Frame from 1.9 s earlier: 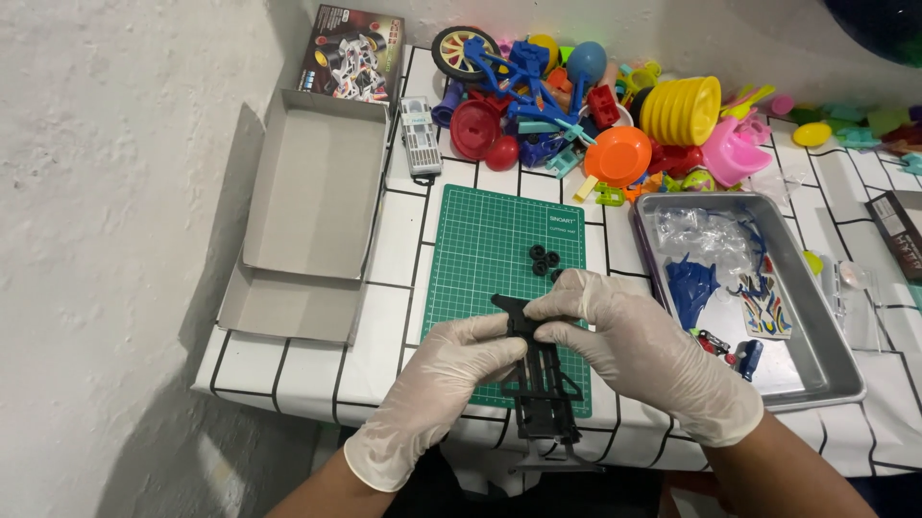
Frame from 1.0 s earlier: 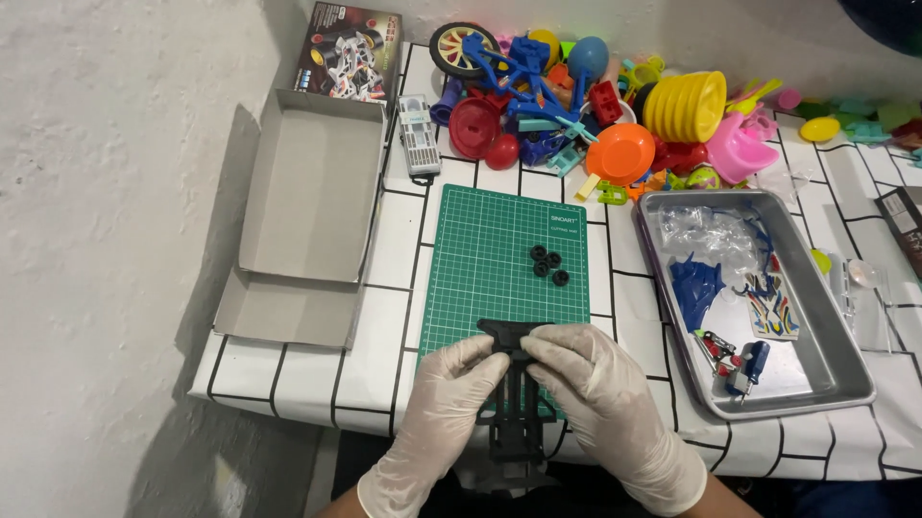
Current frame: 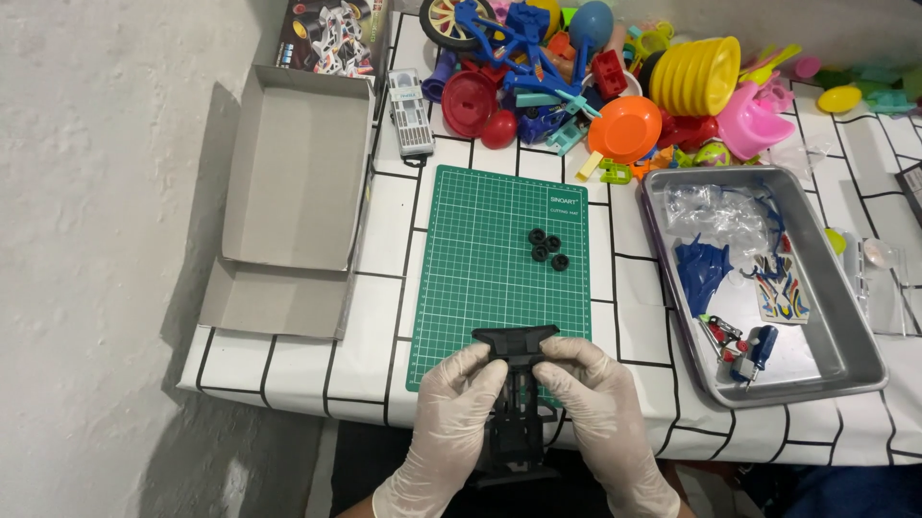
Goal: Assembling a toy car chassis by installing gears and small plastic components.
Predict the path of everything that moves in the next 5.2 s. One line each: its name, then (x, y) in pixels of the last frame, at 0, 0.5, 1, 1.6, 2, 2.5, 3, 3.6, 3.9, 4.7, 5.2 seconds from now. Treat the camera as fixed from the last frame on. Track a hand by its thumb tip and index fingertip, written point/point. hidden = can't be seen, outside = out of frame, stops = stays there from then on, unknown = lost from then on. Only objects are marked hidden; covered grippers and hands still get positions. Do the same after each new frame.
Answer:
black toy car chassis: (514, 403) (512, 403) (520, 408) (533, 406) (523, 409) (528, 405) (531, 404) (535, 403) (528, 403) stops
left hand: (506, 362)/(519, 355) (506, 356)/(517, 361) (507, 385)/(520, 382) (517, 398)/(539, 365) (504, 388)/(523, 366) (507, 402)/(503, 367) (514, 399)/(532, 364) (517, 398)/(517, 363) (510, 380)/(513, 352) (507, 370)/(493, 334) (518, 374)/(506, 334)
right hand: (539, 368)/(539, 350) (533, 361)/(536, 359) (544, 387)/(546, 375) (552, 393)/(539, 378) (544, 390)/(543, 379) (540, 392)/(538, 368) (532, 391)/(527, 376) (533, 389)/(536, 374) (537, 380)/(530, 355) (572, 372)/(591, 318) (543, 370)/(535, 337)

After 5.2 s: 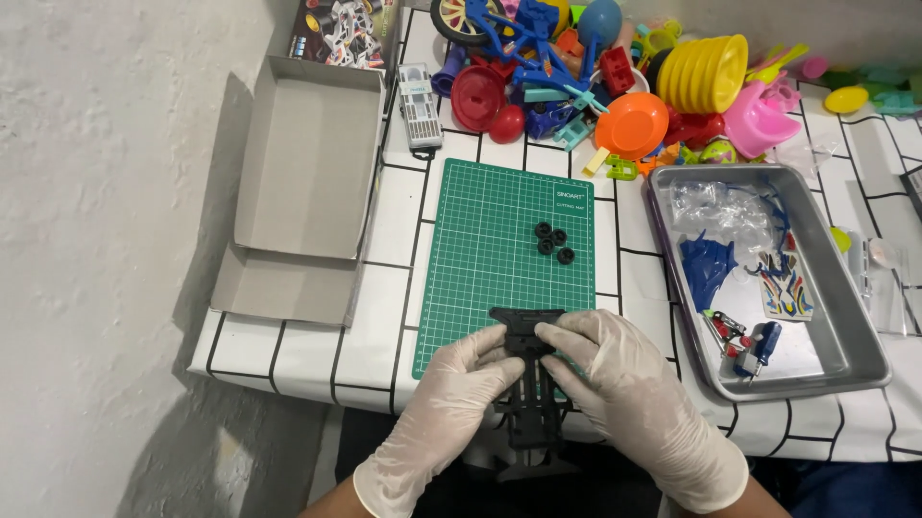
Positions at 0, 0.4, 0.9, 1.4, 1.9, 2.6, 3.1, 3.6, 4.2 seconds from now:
black toy car chassis: (532, 388) (530, 389) (525, 382) (521, 389) (524, 389) (527, 385) (526, 388) (531, 391) (513, 398)
left hand: (523, 362)/(512, 324) (521, 361)/(517, 321) (518, 357)/(539, 341) (520, 365)/(541, 348) (525, 362)/(543, 349) (522, 375)/(537, 340) (521, 372)/(526, 349) (525, 375)/(539, 350) (514, 347)/(500, 365)
right hand: (548, 359)/(541, 326) (547, 355)/(537, 326) (543, 348)/(535, 318) (547, 361)/(529, 331) (547, 359)/(536, 330) (556, 356)/(541, 331) (554, 352)/(534, 326) (544, 364)/(537, 330) (545, 362)/(519, 337)

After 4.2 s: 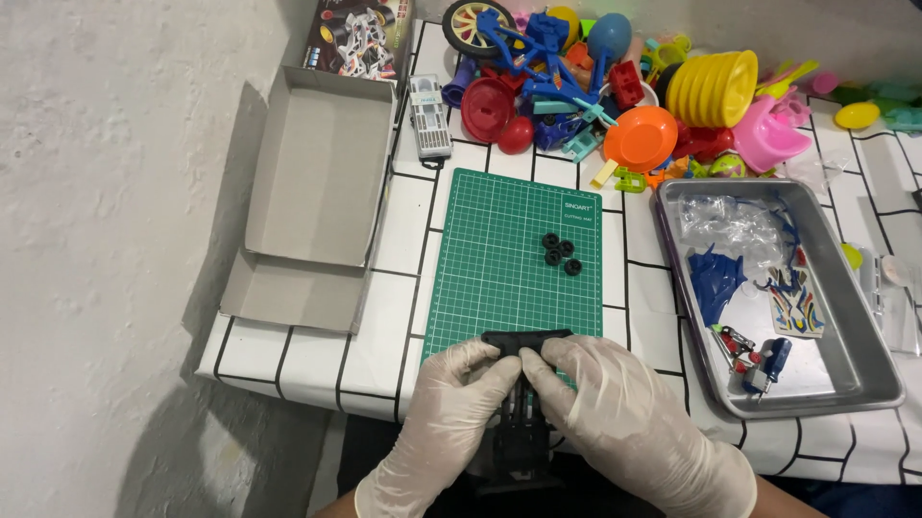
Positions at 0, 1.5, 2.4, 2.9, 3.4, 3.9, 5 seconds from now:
black toy car chassis: (520, 411) (532, 409) (553, 399) (552, 400) (546, 400) (526, 402) (550, 400)
left hand: (522, 360)/(508, 378) (526, 374)/(544, 362) (530, 406)/(541, 369) (534, 406)/(531, 363) (534, 392)/(543, 372) (521, 371)/(523, 371) (528, 413)/(527, 385)
right hand: (552, 376)/(528, 350) (562, 373)/(562, 360) (578, 399)/(568, 379) (575, 401)/(568, 383) (562, 399)/(559, 378) (547, 376)/(548, 368) (565, 401)/(554, 385)

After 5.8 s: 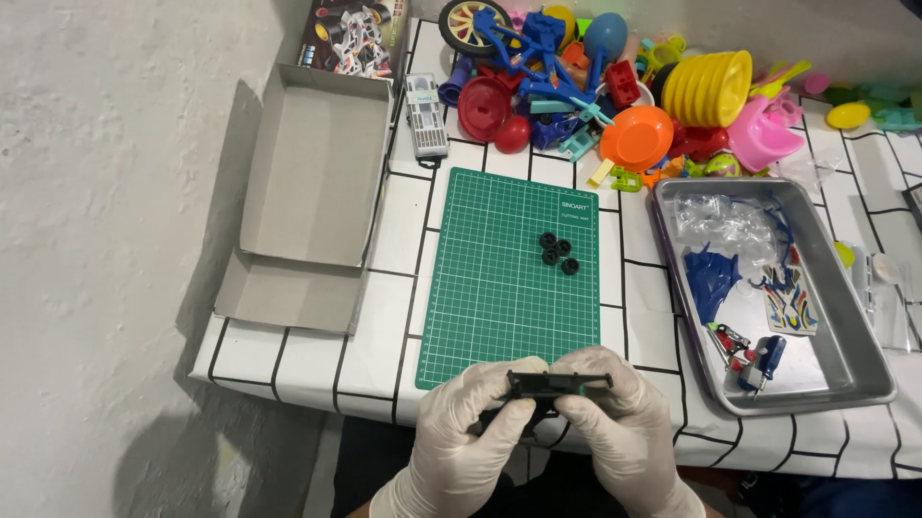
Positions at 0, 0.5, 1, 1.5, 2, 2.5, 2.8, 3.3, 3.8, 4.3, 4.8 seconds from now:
black toy car chassis: (547, 397) (527, 409) (561, 402) (560, 410) (549, 399) (554, 400) (541, 404) (532, 363) (532, 244) stops
left hand: (530, 397)/(536, 373) (520, 376)/(520, 369) (541, 411)/(538, 382) (542, 418)/(548, 388) (531, 397)/(538, 374) (533, 397)/(538, 368) (522, 384)/(531, 368) (523, 318)/(518, 316) (536, 202)/(527, 211) (538, 201)/(530, 210) (531, 197)/(527, 205)
right hand: (561, 395)/(559, 386) (550, 380)/(543, 375) (576, 405)/(568, 384) (574, 422)/(567, 393) (565, 409)/(562, 394) (570, 404)/(559, 392) (564, 401)/(557, 390) (552, 327)/(521, 313) (524, 207)/(537, 215) (529, 206)/(524, 207) (569, 207)/(570, 187)

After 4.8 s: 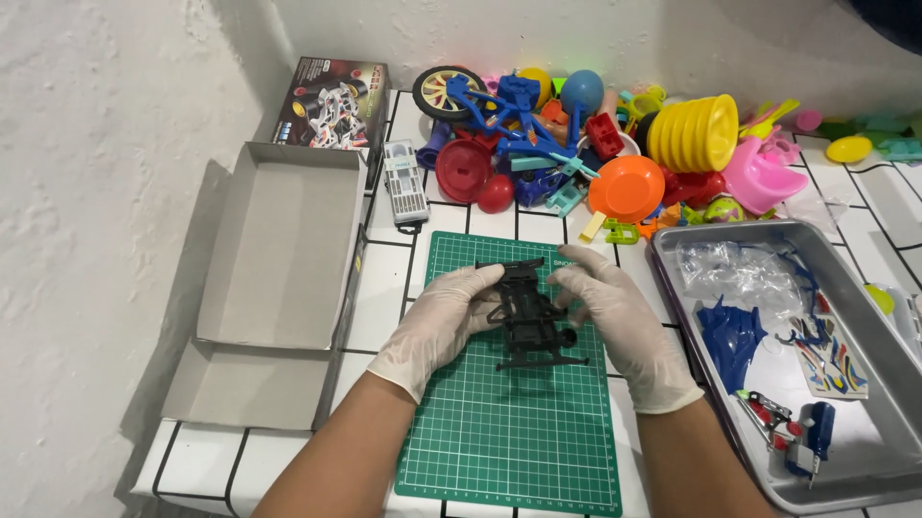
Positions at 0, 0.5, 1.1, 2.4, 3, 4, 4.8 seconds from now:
black toy car chassis: (527, 314) (549, 327) (540, 328) (520, 333) (516, 327) (519, 335) (518, 335)
left hand: (513, 266)/(511, 273) (516, 265)/(524, 281) (513, 272)/(512, 285) (521, 281)/(510, 296) (510, 278)/(498, 292) (521, 280)/(510, 292) (519, 281)/(506, 297)
right hand: (556, 274)/(557, 251) (529, 295)/(525, 259) (522, 296)/(521, 253) (519, 278)/(521, 295) (522, 290)/(579, 228) (516, 308)/(513, 280) (515, 307)/(513, 281)

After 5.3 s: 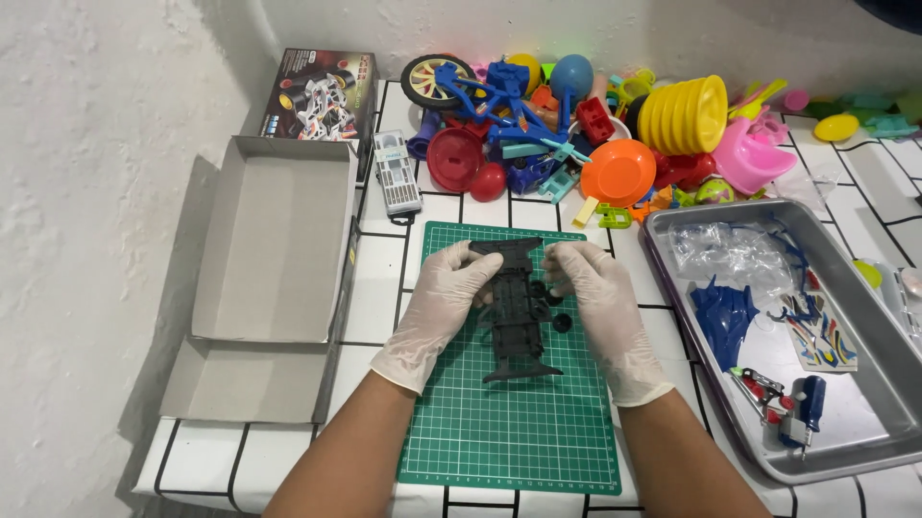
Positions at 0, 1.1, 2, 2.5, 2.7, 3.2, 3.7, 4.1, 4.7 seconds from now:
black toy car chassis: (514, 309) (512, 300) (506, 300) (507, 285) (505, 283) (518, 264) (529, 264) (523, 269) (521, 276)
left hand: (503, 258)/(495, 272) (510, 264)/(501, 266) (513, 260)/(507, 270) (505, 251)/(500, 243) (503, 250)/(500, 242) (509, 254)/(514, 233) (520, 269)/(518, 242) (514, 267)/(516, 248) (507, 268)/(510, 254)
right hand: (558, 246)/(545, 251) (524, 268)/(527, 263) (527, 263)/(525, 266) (531, 262)/(528, 260) (528, 267)/(530, 256) (527, 269)/(534, 249) (530, 269)/(532, 250) (528, 276)/(535, 261) (526, 283)/(540, 269)

